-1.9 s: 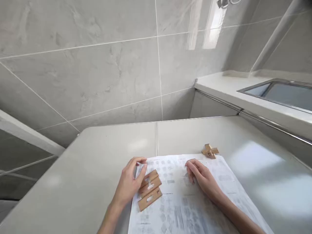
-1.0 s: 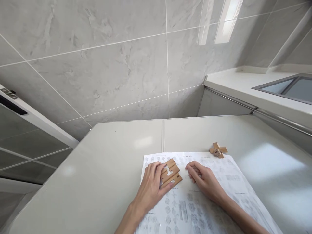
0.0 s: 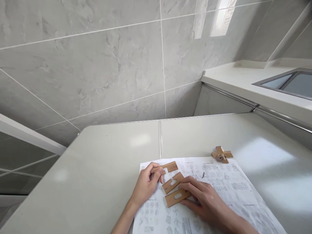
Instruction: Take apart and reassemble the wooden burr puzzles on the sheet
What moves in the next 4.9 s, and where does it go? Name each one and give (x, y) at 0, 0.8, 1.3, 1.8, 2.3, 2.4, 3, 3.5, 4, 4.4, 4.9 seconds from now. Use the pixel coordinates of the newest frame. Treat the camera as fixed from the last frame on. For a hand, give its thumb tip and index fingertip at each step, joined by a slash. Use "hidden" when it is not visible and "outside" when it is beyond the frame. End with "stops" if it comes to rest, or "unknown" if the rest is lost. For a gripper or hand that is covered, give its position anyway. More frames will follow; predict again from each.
flat wooden slat with side notch: (167, 168) (184, 191) (187, 187) (186, 184) (184, 185) (185, 185) (185, 186) stops
flat wooden slat with oval slot: (177, 196) (188, 171) (186, 169) (186, 171) (188, 174) (189, 175) (188, 176) (187, 174) (186, 175) (186, 176) (185, 178)
left hand: (162, 167)/(162, 175) (185, 200)/(186, 198) (189, 191)/(191, 195) (188, 189)/(191, 194) (186, 188)/(189, 196) (186, 189)/(190, 196) (187, 190)/(188, 200) (187, 191)/(193, 196) (188, 191)/(191, 198) (188, 192)/(192, 198) (187, 192)/(194, 192)
right hand: (182, 199)/(178, 192) (191, 175)/(186, 179) (194, 172)/(183, 172) (193, 175)/(182, 168) (193, 180)/(183, 169) (194, 181)/(184, 170) (194, 182)/(185, 171) (196, 182)/(185, 172) (195, 182)/(185, 173) (195, 183)/(184, 172) (194, 186)/(182, 172)

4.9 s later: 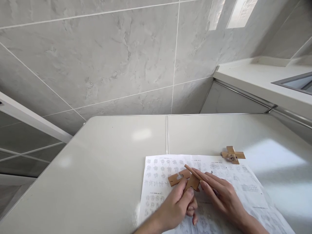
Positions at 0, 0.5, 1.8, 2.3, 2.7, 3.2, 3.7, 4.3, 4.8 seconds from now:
flat wooden slat with side notch: (193, 183) (192, 185) (193, 181) (194, 180) (193, 180) (193, 179) (189, 179) (185, 171) (185, 171)
flat wooden slat with oval slot: (195, 174) (192, 179) (192, 183) (192, 183) (192, 184) (193, 183) (190, 177) (187, 174) (187, 173)
left hand: (198, 188)/(202, 188) (197, 186)/(201, 186) (196, 185)/(196, 201) (197, 186)/(196, 203) (199, 189)/(196, 202) (197, 186)/(197, 200) (196, 187)/(198, 193) (190, 181)/(194, 187) (190, 180)/(194, 188)
right hand: (203, 182)/(191, 168) (202, 187)/(187, 171) (201, 192)/(186, 178) (201, 193)/(186, 177) (201, 194)/(185, 178) (199, 193)/(185, 177) (202, 185)/(191, 169) (195, 184)/(187, 175) (192, 186)/(184, 175)

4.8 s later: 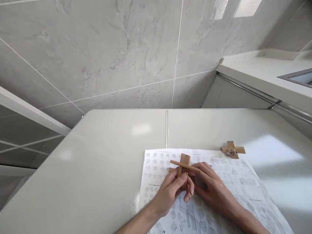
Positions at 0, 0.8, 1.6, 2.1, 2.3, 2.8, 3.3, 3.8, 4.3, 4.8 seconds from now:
flat wooden slat with side notch: (184, 164) (180, 160) (179, 159) (181, 161) (182, 161) (187, 167) (191, 185) (194, 184) (193, 176) (193, 164)
flat wooden slat with side notch: (173, 170) (200, 169) (201, 164) (195, 167) (196, 168) (193, 175) (187, 181) (187, 177) (187, 166) (193, 167)
flat wooden slat with oval slot: (185, 166) (181, 162) (178, 161) (178, 165) (179, 165) (183, 171) (193, 184) (196, 177) (196, 168) (197, 162)
left hand: (189, 173)/(192, 180) (183, 169)/(189, 176) (183, 168)/(188, 172) (187, 172)/(194, 179) (187, 173)/(194, 177) (193, 181)/(204, 188) (209, 205)/(208, 176) (210, 206)/(207, 208) (200, 185)/(200, 194) (190, 171)/(194, 186)
right hand: (190, 179)/(182, 168) (206, 162)/(205, 171) (208, 166)/(203, 172) (201, 170)/(197, 179) (200, 170)/(199, 178) (200, 171)/(199, 184) (195, 175)/(193, 185) (199, 171)/(195, 180) (198, 169)/(192, 172) (200, 167)/(203, 183)

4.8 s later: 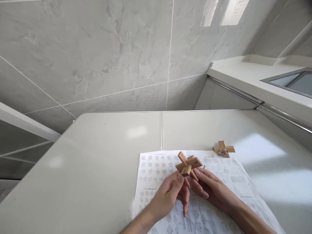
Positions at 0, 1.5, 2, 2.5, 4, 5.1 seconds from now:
flat wooden slat with side notch: (187, 166) (207, 147) stops
flat wooden slat with side notch: (187, 169) (206, 148) stops
flat wooden slat with oval slot: (192, 164) (208, 147) stops
left hand: (184, 174)/(189, 188) (189, 177)/(188, 189) (186, 173)/(186, 185) stops
right hand: (194, 169)/(198, 185) (196, 164)/(195, 171) (197, 160)/(197, 167) stops

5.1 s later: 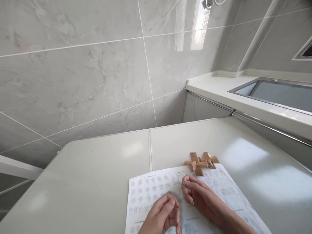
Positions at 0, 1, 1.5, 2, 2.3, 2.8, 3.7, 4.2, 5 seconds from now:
chunky wooden block burr puzzle: (209, 160) (209, 160) (209, 160) (210, 158) (210, 156) (209, 156) (215, 157) (221, 159) (205, 188)
left hand: (174, 198)/(177, 211) (174, 198)/(177, 211) (176, 199)/(178, 212) (176, 200)/(178, 214) (175, 200)/(178, 213) (175, 201)/(178, 213) (176, 201)/(179, 213) (176, 202)/(178, 214) (180, 206)/(182, 216)
right hand: (184, 180)/(186, 186) (187, 179)/(192, 190) (214, 164)/(224, 185) (221, 160)/(224, 169) (224, 159)/(222, 159) (224, 160)/(218, 151) (225, 159)/(228, 161) (231, 159)/(237, 165) (221, 188)/(228, 209)

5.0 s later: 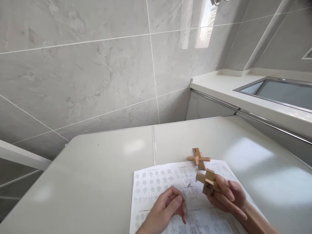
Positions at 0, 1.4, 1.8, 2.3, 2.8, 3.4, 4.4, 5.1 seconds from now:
chunky wooden block burr puzzle: (207, 181) (169, 185) (178, 191) (181, 199) (179, 198) (179, 194) (176, 191) (179, 183)
small pale notched wooden block: hidden hidden hidden hidden (179, 205) (180, 199) (180, 198) (163, 182)
left hand: (183, 195)/(185, 205) (162, 181)/(175, 182) (178, 207)/(176, 184) (185, 220)/(178, 187) (186, 224)/(172, 189) (189, 213)/(170, 189) (189, 208)/(172, 187) (166, 190)/(162, 172)
right hand: (224, 181)/(230, 201) (191, 205)/(195, 213) (188, 198)/(186, 212) (186, 211)/(191, 223) (183, 210)/(190, 220) (180, 196)/(184, 205) (183, 191)/(181, 193) (185, 185)/(180, 184)

